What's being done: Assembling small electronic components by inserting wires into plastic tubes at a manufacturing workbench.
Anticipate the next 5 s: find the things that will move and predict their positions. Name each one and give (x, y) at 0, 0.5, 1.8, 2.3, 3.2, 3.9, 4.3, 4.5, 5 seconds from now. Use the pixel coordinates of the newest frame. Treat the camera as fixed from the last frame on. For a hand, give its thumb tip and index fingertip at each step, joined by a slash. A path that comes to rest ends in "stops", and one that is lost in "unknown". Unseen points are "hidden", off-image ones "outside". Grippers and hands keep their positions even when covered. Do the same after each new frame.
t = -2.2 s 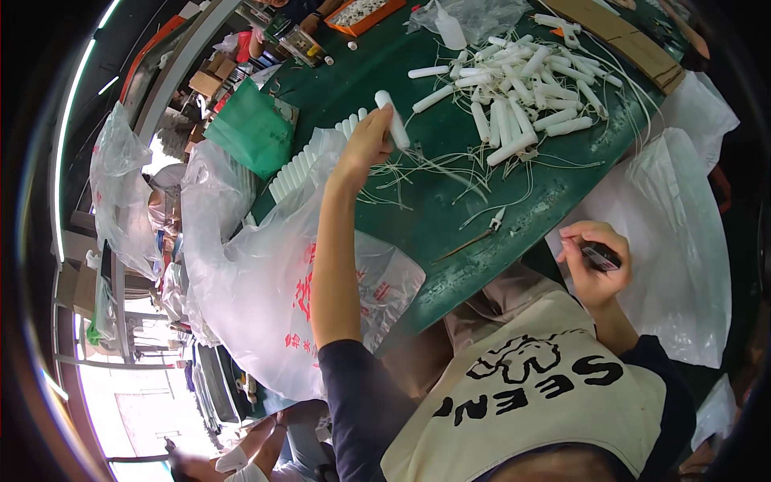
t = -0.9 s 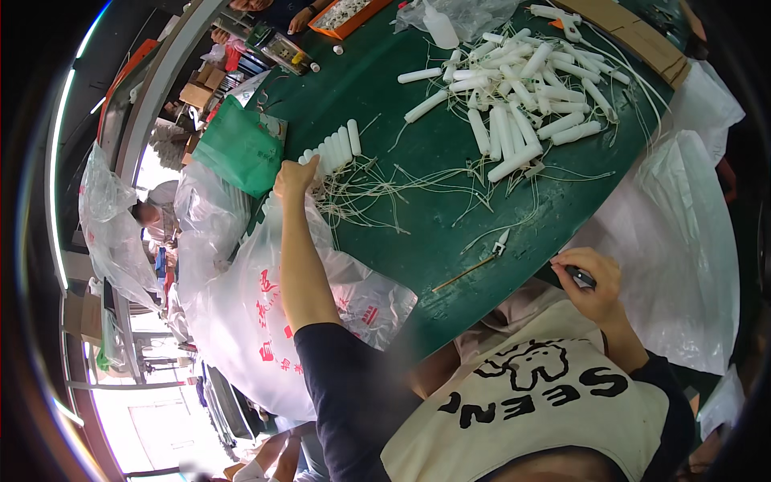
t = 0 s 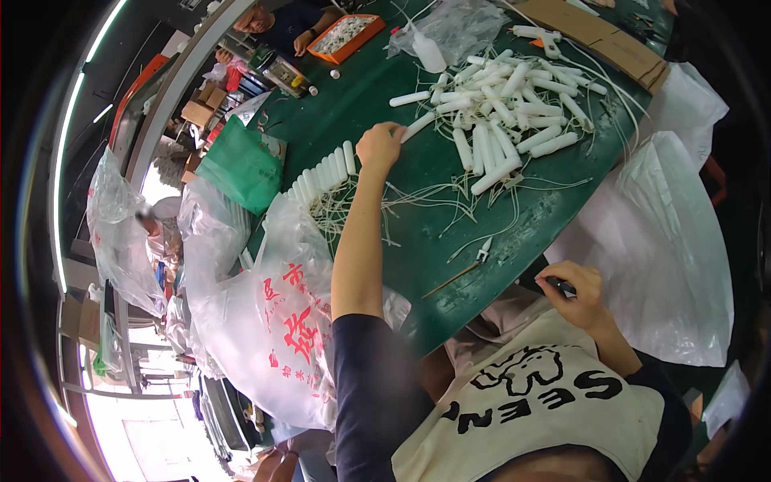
small black remote control: (561, 286) (563, 287) (533, 311) (529, 299) (532, 298) (529, 299) (552, 283) (553, 283) (558, 282)
white plastic tube with wires: (416, 127) (405, 144) (477, 347) (480, 315) (482, 331) (484, 329) (515, 294) (514, 293) (521, 291)
white plastic tube with wires: (453, 106) (448, 118) (427, 153) stops
thin brass rod with white bulb tip: (463, 272) (463, 272) (463, 272) (463, 272) (463, 272) (463, 272) (463, 272) (467, 263) (482, 269)
yellow batteries: hidden hidden hidden (433, 292) (447, 322) hidden hidden hidden hidden
left hand: (407, 127)/(400, 129) (396, 145)/(375, 150) (483, 346)/(455, 318) (420, 282)/(412, 242) (458, 299)/(462, 243) (472, 280)/(474, 230) (452, 258)/(438, 237) (461, 268)/(453, 260) (475, 274)/(475, 274)
right hand: (546, 278)/(550, 274) (547, 281)/(553, 276) (512, 337)/(508, 314) (505, 321)/(506, 301) (508, 319)/(508, 297) (503, 320)/(506, 297) (518, 307)/(520, 289) (521, 306)/(522, 287) (525, 303)/(529, 288)

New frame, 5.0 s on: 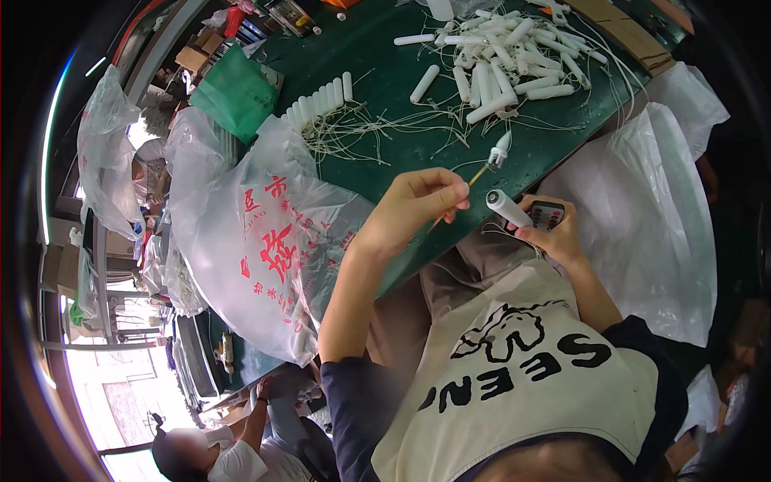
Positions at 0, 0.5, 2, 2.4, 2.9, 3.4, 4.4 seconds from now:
small black remote control: (546, 214) (540, 222) (520, 220) (550, 198) (535, 200) (541, 202) (563, 177)
white plastic tube with wires: (510, 210) (504, 221) (494, 222) (517, 196) (497, 198) (504, 196) (360, 110)
thin brass rod with white bulb tip: (471, 182) (490, 209) (482, 215) (447, 176) stops
left hand: (464, 189)/(463, 193) (479, 213)/(487, 214) (478, 216)/(493, 211) (450, 183)/(452, 182) (469, 163)/(479, 170) (471, 165)/(489, 195) (359, 96)/(364, 112)
right hand: (512, 232)/(515, 218) (508, 241)/(512, 221) (503, 237)/(499, 211) (528, 202)/(533, 187) (527, 193)/(524, 177) (535, 189)/(530, 173) (538, 168)/(540, 156)

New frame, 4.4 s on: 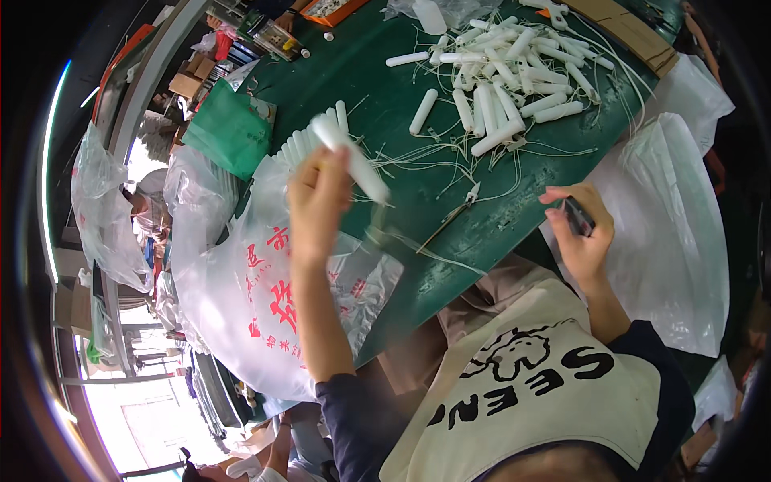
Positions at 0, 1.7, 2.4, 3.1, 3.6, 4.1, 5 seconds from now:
small black remote control: (577, 217) (578, 215) (579, 217) (575, 223) (573, 225) (574, 225) (567, 237)
white plastic tube with wires: (352, 160) (294, 143) (285, 123) hidden hidden hidden hidden
white plastic tube with wires: (423, 111) (423, 111) (423, 111) (423, 111) (423, 111) (423, 111) (288, 42)
left hand: (349, 146)/(358, 161) (307, 145)/(288, 150) (286, 125)/(283, 147) (310, 144)/(289, 156) (306, 145)/(287, 153) (322, 126)/(301, 134) (300, 59)/(303, 72)
right hand: (550, 208)/(552, 194) (561, 207)/(563, 196) (563, 210)/(565, 201) (559, 216)/(561, 210) (557, 218)/(560, 211) (559, 219)/(562, 212) (552, 231)/(554, 222)

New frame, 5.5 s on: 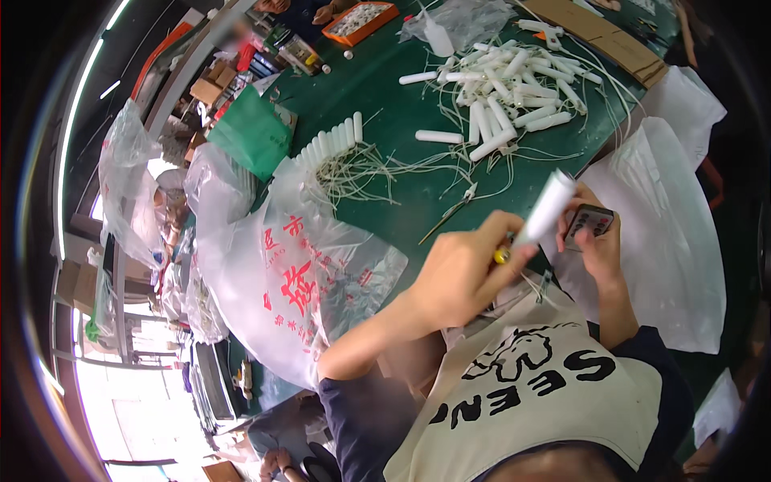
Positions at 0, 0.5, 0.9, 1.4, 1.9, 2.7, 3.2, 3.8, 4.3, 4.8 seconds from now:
small black remote control: (588, 225) (528, 242) (513, 249) (514, 250) (517, 250) (530, 240) (535, 246) (533, 252) (574, 225) (560, 222)
white plastic tube with wires: (543, 212) (503, 244) (482, 251) (485, 251) (488, 249) (501, 236) (506, 241) (503, 252) (494, 228) (497, 224)
thin brass rod with white bulb tip: (449, 213) (449, 213) (449, 213) (449, 213) (449, 213) (478, 209) (496, 233) (503, 248) (485, 222) (490, 215)
yellow batteries: (502, 253) (442, 234) (443, 234) (445, 236) hidden hidden hidden hidden hidden hidden
left hand: (526, 246)/(514, 228) (436, 219)/(440, 204) (454, 230)/(446, 206) (441, 224)/(445, 199) (461, 216)/(454, 194) (464, 212)/(465, 222) (489, 234)/(490, 239) (490, 247)/(506, 246) (475, 224)/(488, 216) (479, 217)/(491, 209)
right hand: (570, 229)/(555, 208) (501, 259)/(501, 239) (487, 266)/(490, 242) (489, 265)/(492, 244) (495, 261)/(498, 241) (505, 250)/(512, 230) (507, 252)/(514, 232) (505, 263)/(513, 242) (572, 207)/(559, 201) (558, 213)/(544, 211)

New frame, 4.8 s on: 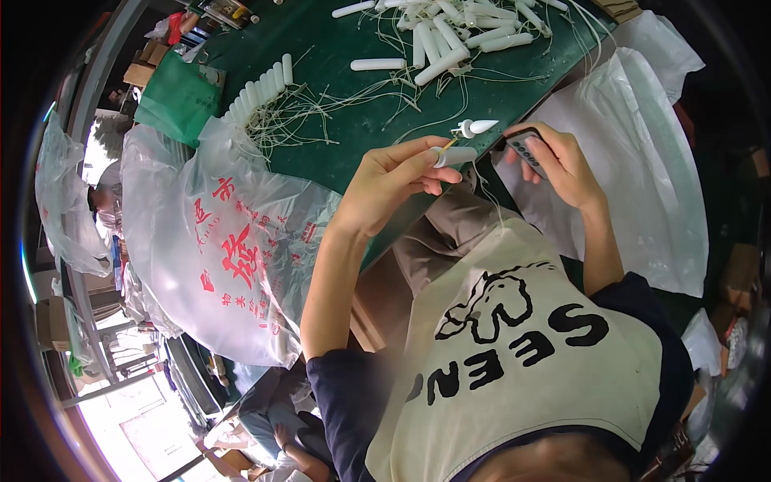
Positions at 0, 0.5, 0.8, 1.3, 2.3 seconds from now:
small black remote control: (529, 152) (494, 148) (510, 143) (476, 156) (499, 146)
white plastic tube with wires: (454, 157) (452, 149) (467, 147) (436, 153) (439, 121)
thin brass rod with white bulb tip: (445, 147) (424, 141) (392, 145) hidden hidden
left hand: (432, 149)/(445, 140) (414, 151)/(424, 134) (391, 153)/(389, 136) (403, 115)/(437, 134) (437, 132)/(434, 130)
right hand: (526, 141)/(508, 140) (475, 153)/(475, 131) (492, 147)/(493, 130) (482, 150)/(466, 133) (466, 149)/(468, 117)

